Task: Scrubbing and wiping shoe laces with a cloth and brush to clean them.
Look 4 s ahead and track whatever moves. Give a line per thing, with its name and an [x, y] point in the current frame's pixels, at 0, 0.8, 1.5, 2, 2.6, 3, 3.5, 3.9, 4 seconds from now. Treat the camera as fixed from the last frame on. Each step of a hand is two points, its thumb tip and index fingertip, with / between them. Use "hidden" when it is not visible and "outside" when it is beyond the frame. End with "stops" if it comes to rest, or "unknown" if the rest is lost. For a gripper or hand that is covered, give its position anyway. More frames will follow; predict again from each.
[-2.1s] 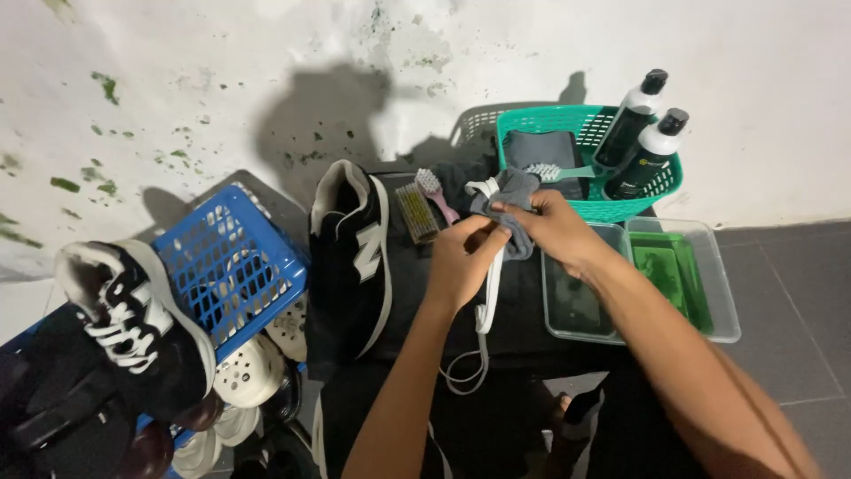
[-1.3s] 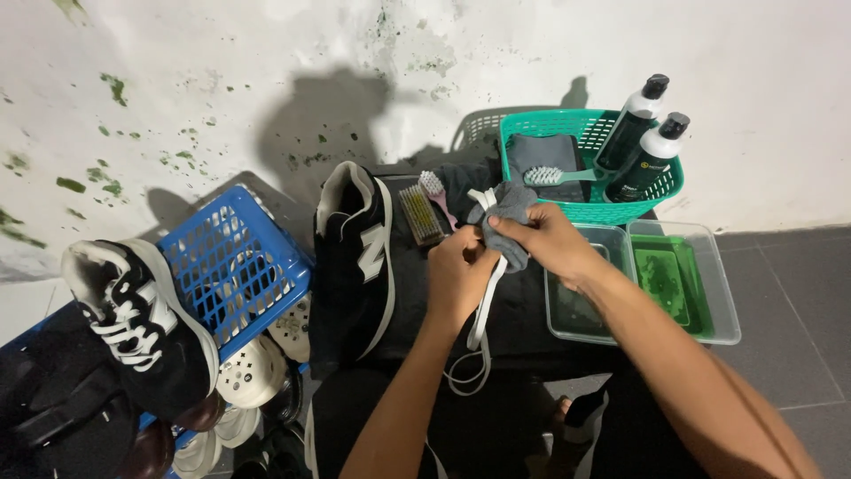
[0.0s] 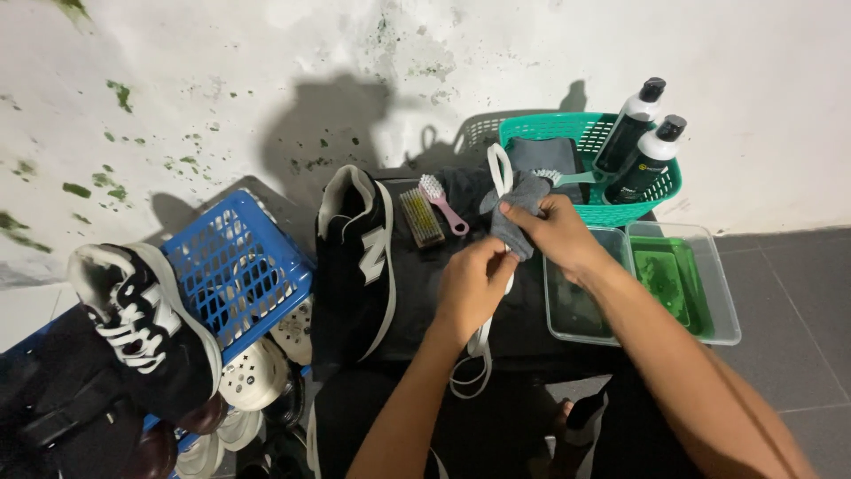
gray cloth: [519, 213] [511, 228] [505, 221] [502, 225] [492, 226] [479, 243] [495, 219] [500, 250] [498, 256]
white shoelace: [484, 319] [486, 303] [489, 293] [487, 298] [481, 310] [477, 312] [481, 324] [474, 305] [472, 306]
left hand: [515, 257]/[508, 263] [504, 258]/[498, 278] [493, 238]/[484, 264] [494, 246]/[480, 278] [486, 264]/[482, 261] [471, 277]/[467, 272] [467, 282]/[466, 284] [447, 249]/[445, 252] [448, 243]/[445, 246]
right hand: [496, 203]/[508, 226] [488, 224]/[499, 245] [489, 220]/[500, 239] [492, 225]/[501, 242] [485, 225]/[496, 238] [471, 242]/[483, 253] [487, 213]/[504, 236] [500, 245]/[518, 265] [496, 252]/[518, 273]

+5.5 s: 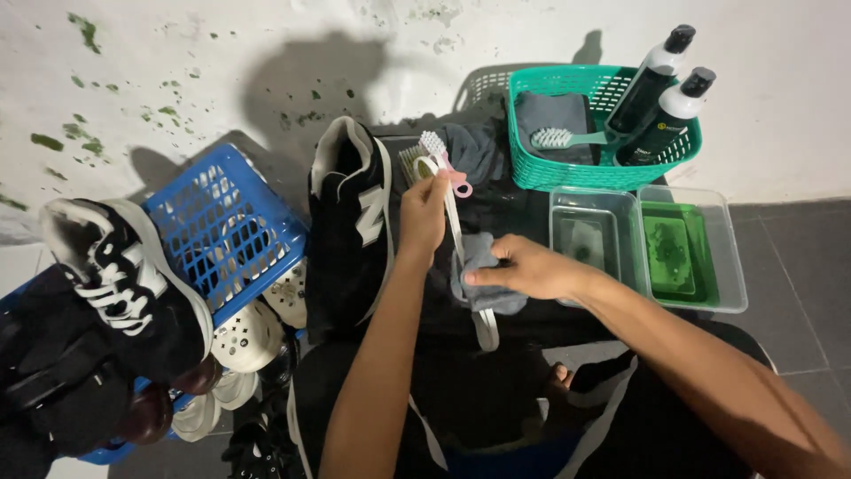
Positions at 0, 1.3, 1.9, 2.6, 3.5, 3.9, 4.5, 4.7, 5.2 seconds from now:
gray cloth: [484, 273] [493, 249] [498, 245] [490, 274] [496, 251] [500, 250] [499, 252] [501, 247] [488, 268]
white shoelace: [457, 239] [471, 195] [467, 188] [453, 206] [453, 181] [452, 173] stops
left hand: [446, 168]/[459, 176] [476, 200]/[479, 200] [477, 206]/[489, 225] [435, 179]/[459, 186] [460, 188]/[479, 205] [489, 201]/[494, 228] [467, 188]/[492, 206] [481, 212]/[487, 220] [461, 198]/[475, 202]
right hand: [466, 279]/[512, 281] [475, 246]/[501, 267] [483, 240]/[504, 260] [474, 278]/[518, 284] [478, 250]/[516, 269] [477, 246]/[509, 268] [467, 251]/[495, 274] [479, 243]/[504, 266] [475, 273]/[508, 286]

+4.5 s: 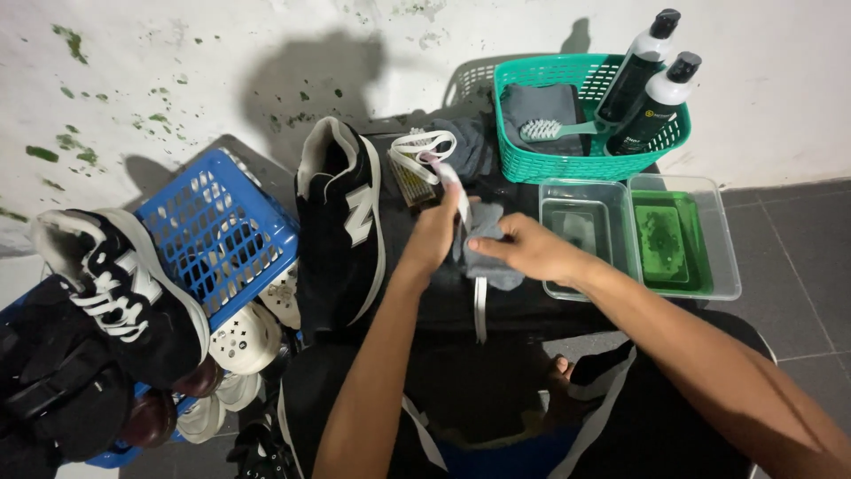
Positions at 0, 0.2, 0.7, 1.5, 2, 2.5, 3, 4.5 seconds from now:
gray cloth: [487, 246] [490, 241] [478, 263] [490, 246] [482, 273] [506, 229] [522, 192] [500, 193]
white shoelace: [439, 164] [438, 160] [434, 163] [436, 158] [436, 160] [431, 163] [428, 166] [416, 174]
left hand: [453, 183]/[481, 200] [470, 206]/[478, 214] [449, 193]/[463, 197] [470, 207]/[470, 205] [444, 189]/[458, 194] [425, 189]/[426, 176] [419, 199]/[413, 190] [394, 219]/[402, 223]
right hand: [454, 246]/[483, 269] [467, 238]/[492, 260] [465, 268]/[498, 280] [475, 243]/[493, 263] [467, 278]/[510, 278] [486, 230]/[528, 248] [513, 186]/[546, 214] [496, 187]/[512, 212]

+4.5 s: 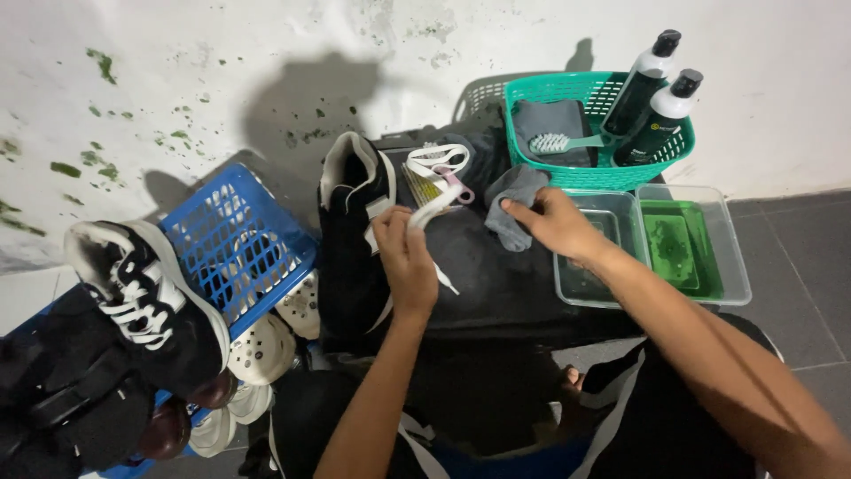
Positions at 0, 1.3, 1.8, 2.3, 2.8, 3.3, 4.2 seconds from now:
gray cloth: [513, 205] [521, 203] [531, 191] [453, 172] [431, 188] [433, 177] [433, 177]
white shoelace: [435, 186] [447, 176] [467, 211] [492, 226] [488, 230] [487, 228] [466, 243]
wooden brush with yellow bristles: [424, 189] [424, 186] [450, 219] [469, 238] [465, 239] [464, 258] [464, 258]
left hand: [414, 229]/[420, 233] [468, 219]/[437, 186] [471, 257]/[455, 222] [480, 277]/[474, 241] [489, 268]/[471, 241] [469, 234]/[452, 214] [454, 182]/[464, 171]
right hand: [509, 199]/[524, 223] [521, 200]/[535, 224] [531, 198]/[533, 213] [459, 171]/[457, 148] [440, 150]/[442, 158] [460, 155]/[454, 144] [473, 219]/[464, 178]

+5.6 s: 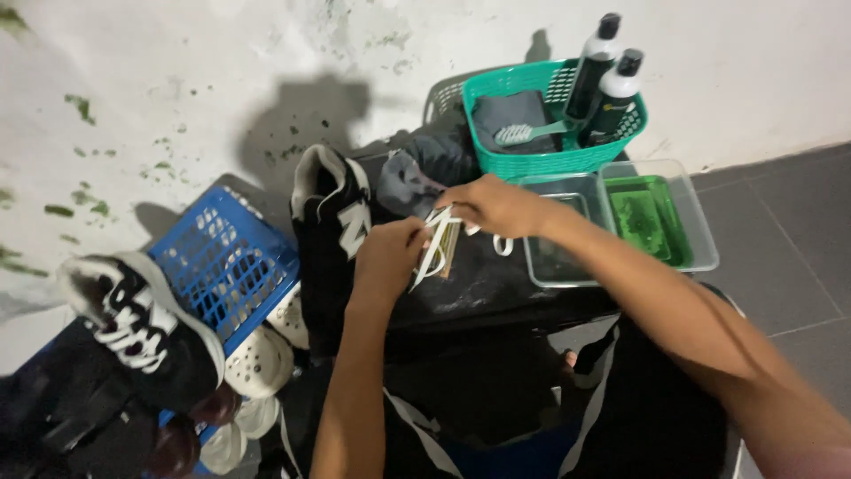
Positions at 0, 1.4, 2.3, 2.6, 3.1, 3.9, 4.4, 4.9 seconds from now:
white shoelace: [439, 239] [441, 244] [433, 249] [449, 239] [432, 243] [414, 246] [386, 265] [386, 265]
unlaced black sneaker: [332, 233] [340, 240] [347, 241] [359, 235] [348, 236] [364, 239] [355, 248] [357, 246]
left hand: [429, 233]/[428, 237] [337, 238]/[306, 237] [318, 230]/[304, 237] [338, 222]/[319, 230] [317, 222]/[314, 232] [356, 240]/[326, 242] [357, 272]/[356, 268] [368, 272]/[369, 265]
right hand: [447, 211]/[438, 209] [401, 228]/[403, 237] [377, 230]/[374, 233] [390, 228]/[388, 231] [377, 230]/[374, 235] [401, 235]/[396, 239] [394, 255]/[384, 259] [382, 258]/[382, 259]

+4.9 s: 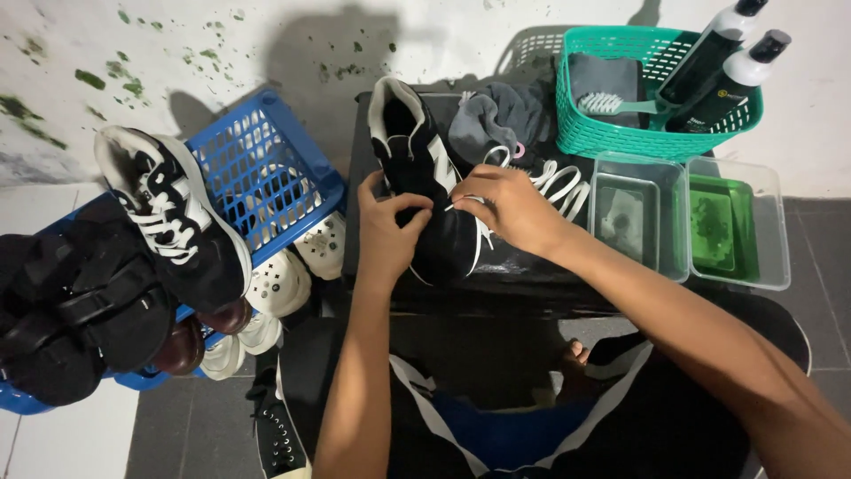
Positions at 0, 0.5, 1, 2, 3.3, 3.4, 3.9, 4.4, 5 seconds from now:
white shoelace: [543, 190] [545, 193] [556, 202] stops
unlaced black sneaker: [424, 181] [426, 183] [414, 179] [416, 186] [418, 185] [418, 183] [405, 195] [388, 216] [394, 220]
wooden brush with yellow bristles: [501, 215] [503, 210] [504, 206] [498, 213] [494, 206] [494, 207] [515, 170] [447, 93] [419, 113]
left hand: [427, 211]/[430, 204] [423, 207]/[438, 200] [386, 206]/[405, 178] [455, 218]/[397, 158] [441, 162]/[403, 163] [430, 158]/[409, 155] [404, 162]/[391, 166] [388, 180]/[374, 182] [393, 186]/[377, 181]
right hand: [452, 198]/[451, 200] [458, 201]/[455, 199] [508, 217]/[509, 192] [513, 227]/[502, 194] [509, 233]/[515, 196] [506, 234]/[514, 196] [503, 187]/[538, 155] [445, 117]/[466, 87] [416, 130]/[442, 100]

